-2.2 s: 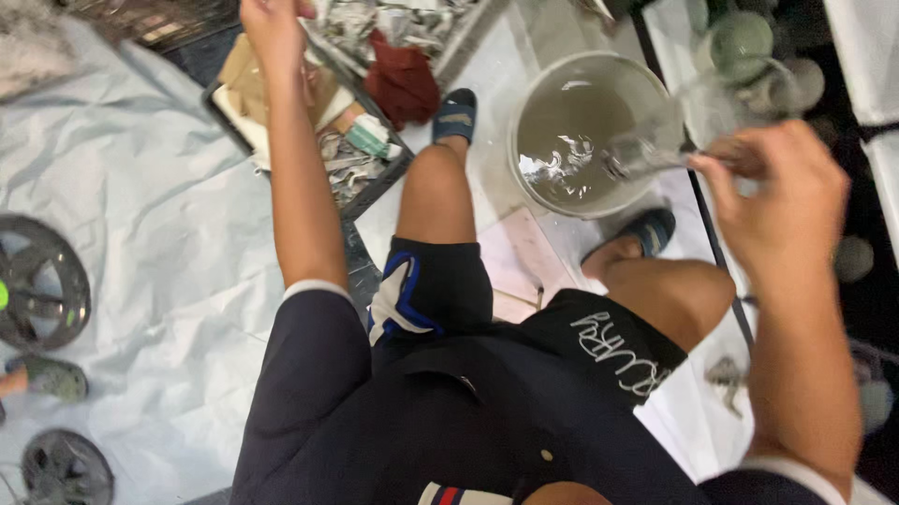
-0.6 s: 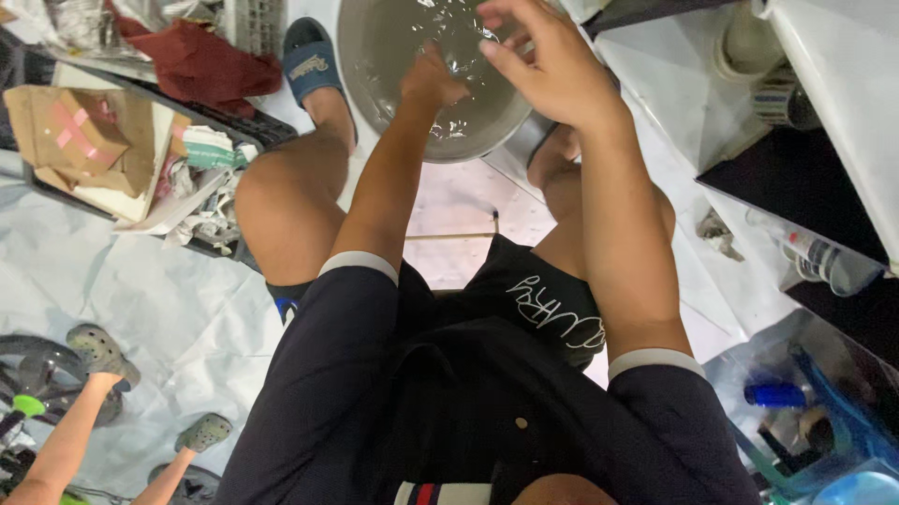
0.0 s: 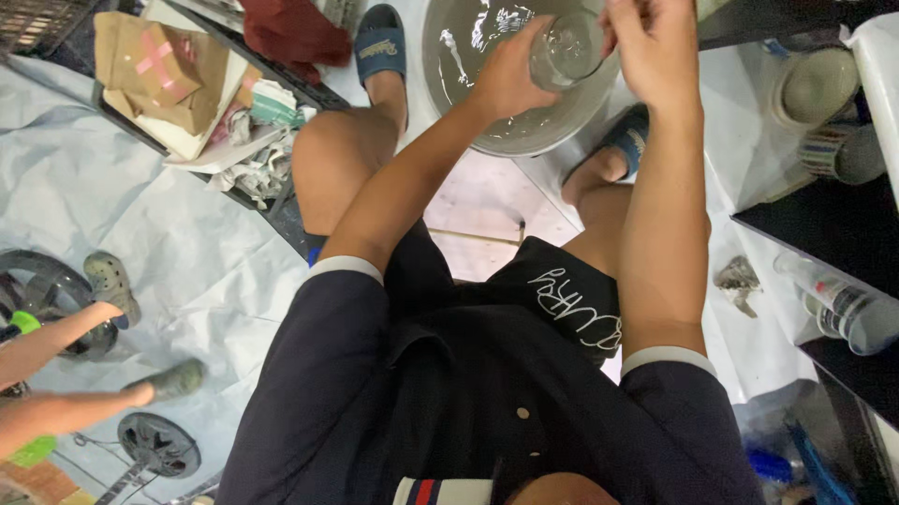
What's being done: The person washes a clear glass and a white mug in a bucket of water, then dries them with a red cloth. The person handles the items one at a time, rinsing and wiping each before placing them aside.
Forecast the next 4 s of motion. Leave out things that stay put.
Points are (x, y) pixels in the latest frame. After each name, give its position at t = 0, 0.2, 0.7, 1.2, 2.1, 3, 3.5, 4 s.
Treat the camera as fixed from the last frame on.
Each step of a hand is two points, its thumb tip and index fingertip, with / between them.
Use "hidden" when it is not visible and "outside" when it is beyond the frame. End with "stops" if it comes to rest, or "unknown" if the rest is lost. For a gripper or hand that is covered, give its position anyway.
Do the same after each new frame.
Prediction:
clear drinking glass: (566, 52) (566, 42) (544, 72) (556, 81) (548, 77) (536, 41) (531, 37) (455, 128)
left hand: (556, 100)/(550, 19) (545, 90)/outside (525, 98)/(554, 14) (520, 97)/(556, 43) (518, 94)/(553, 38) (518, 76)/(512, 14) (511, 90)/(495, 6) (503, 118)/(473, 80)
right hand: outside/(602, 12) (601, 18)/(597, 22) (550, 77)/(548, 45) (530, 96)/(530, 82) (535, 101)/(518, 89) (584, 78)/(576, 47) (574, 81)/(572, 51) (580, 88)/(579, 60)

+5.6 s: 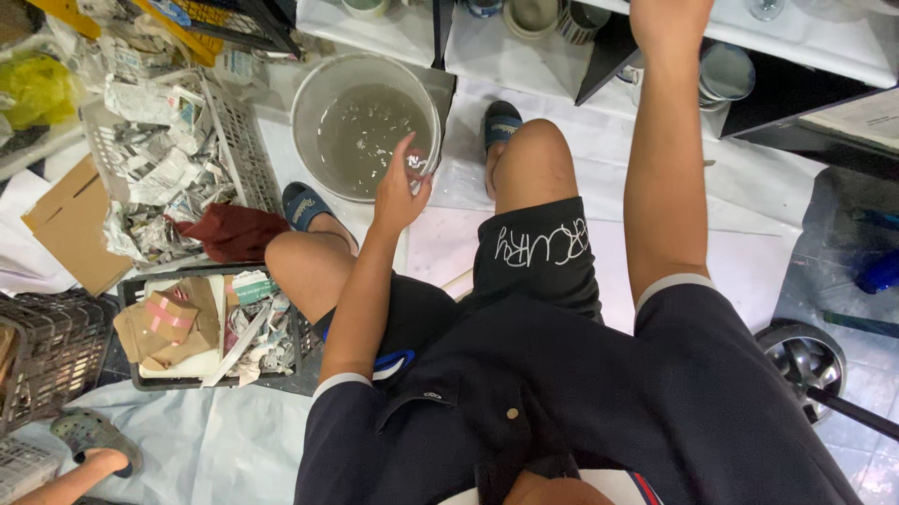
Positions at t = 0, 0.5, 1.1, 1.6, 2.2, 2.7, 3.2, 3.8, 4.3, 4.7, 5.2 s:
white mug: hidden hidden hidden hidden hidden (324, 78) (368, 155) (332, 128) (327, 130) (332, 131) (319, 126)
left hand: (427, 179)/(408, 134) (429, 180)/(413, 135) (426, 179)/(413, 133) (357, 136)/(345, 104) (358, 144)/(346, 120) (318, 142)/(300, 125) (306, 138)/(285, 126) (315, 148)/(288, 125) (346, 171)/(295, 112) (354, 166)/(310, 111) (348, 157)/(294, 105)

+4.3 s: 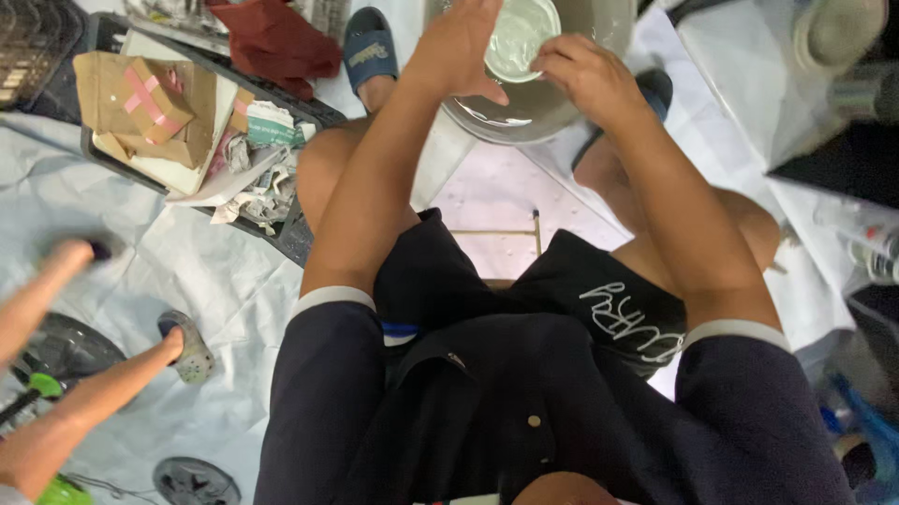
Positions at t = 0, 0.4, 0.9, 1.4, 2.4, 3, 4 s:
white mug: (521, 38) (531, 51) (530, 42) (545, 13) (528, 22) stops
left hand: (501, 99)/outside (515, 103)/outside (522, 94)/outside (525, 97)/outside (503, 78)/outside (505, 89)/outside (508, 88)/outside
right hand: (549, 80)/(537, 69) (552, 90)/(543, 77) (556, 83)/(538, 38) (537, 101)/(518, 32) (519, 100)/(504, 73) (510, 103)/(494, 61) (511, 110)/(503, 78)

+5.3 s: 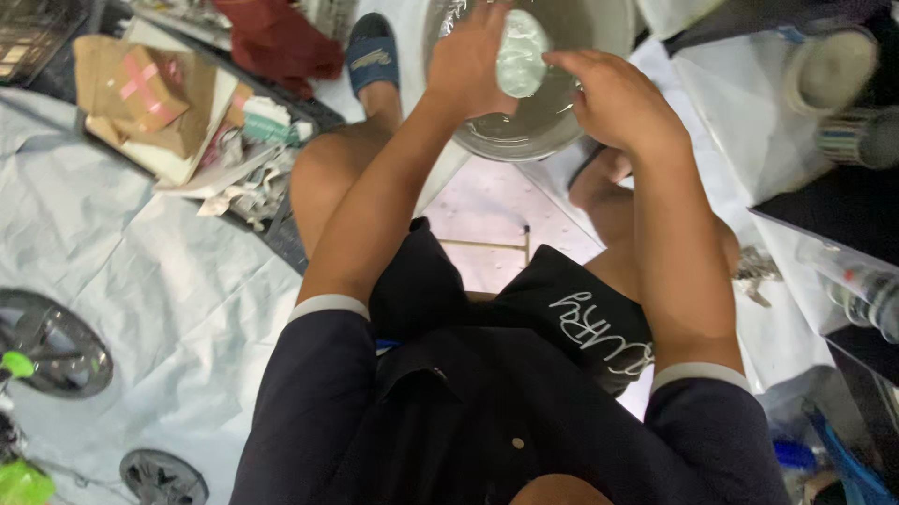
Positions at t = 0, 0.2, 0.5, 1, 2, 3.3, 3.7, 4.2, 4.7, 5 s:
white mug: (518, 53) (503, 64) (499, 78) (510, 79) (538, 82) (548, 54) (549, 46) (542, 52) (542, 46) (531, 50)
left hand: (509, 100)/(503, 2) (497, 115)/(484, 18) (488, 121)/(489, 29) (475, 88)/(471, 52) (515, 130)/(530, 29) (536, 110)/(535, 3) (523, 105)/outside (523, 98)/(515, 11) (512, 94)/(516, 21) (512, 97)/(503, 23)
right hand: (582, 94)/(550, 53) (583, 90)/(559, 43) (575, 90)/(557, 41) (568, 93)/(550, 44) (596, 70)/(556, 60) (544, 116)/(523, 107) (539, 97)/(526, 54) (552, 94)/(539, 80) (548, 122)/(512, 78) (558, 119)/(520, 81)

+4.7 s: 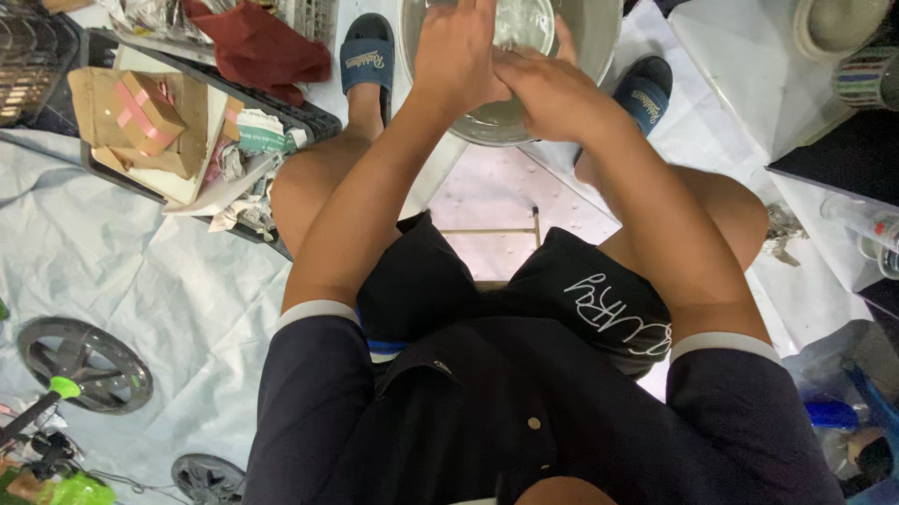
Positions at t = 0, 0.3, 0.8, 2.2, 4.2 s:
white mug: (521, 25) (511, 31) (484, 51) (486, 23) hidden
left hand: (497, 80)/(490, 4) (497, 83)/(477, 8) (482, 104)/outside (507, 71)/outside outside
right hand: (537, 104)/(494, 63) (546, 99)/(502, 65) (545, 85)/(531, 42) (556, 75)/(558, 62) (554, 86)/(547, 49)

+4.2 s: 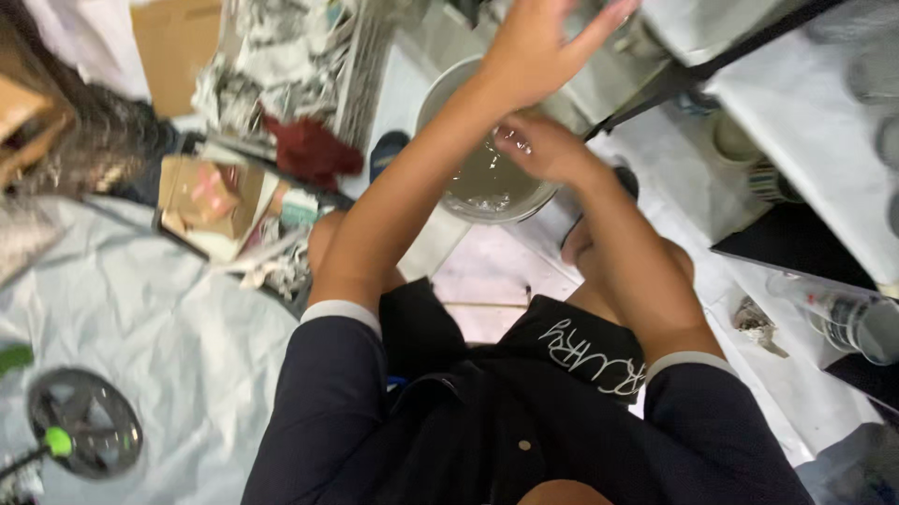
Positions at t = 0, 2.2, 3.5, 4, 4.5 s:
small clear glass: hidden (479, 146) (497, 165) (497, 169) hidden
left hand: (607, 20)/(602, 1) (470, 131)/(466, 113) (463, 149)/(458, 125) (466, 153)/(459, 134) unknown
right hand: (500, 147)/(494, 124) (483, 161)/(479, 130) (491, 182)/(495, 158) (490, 185)/(489, 160) (479, 168)/(496, 159)

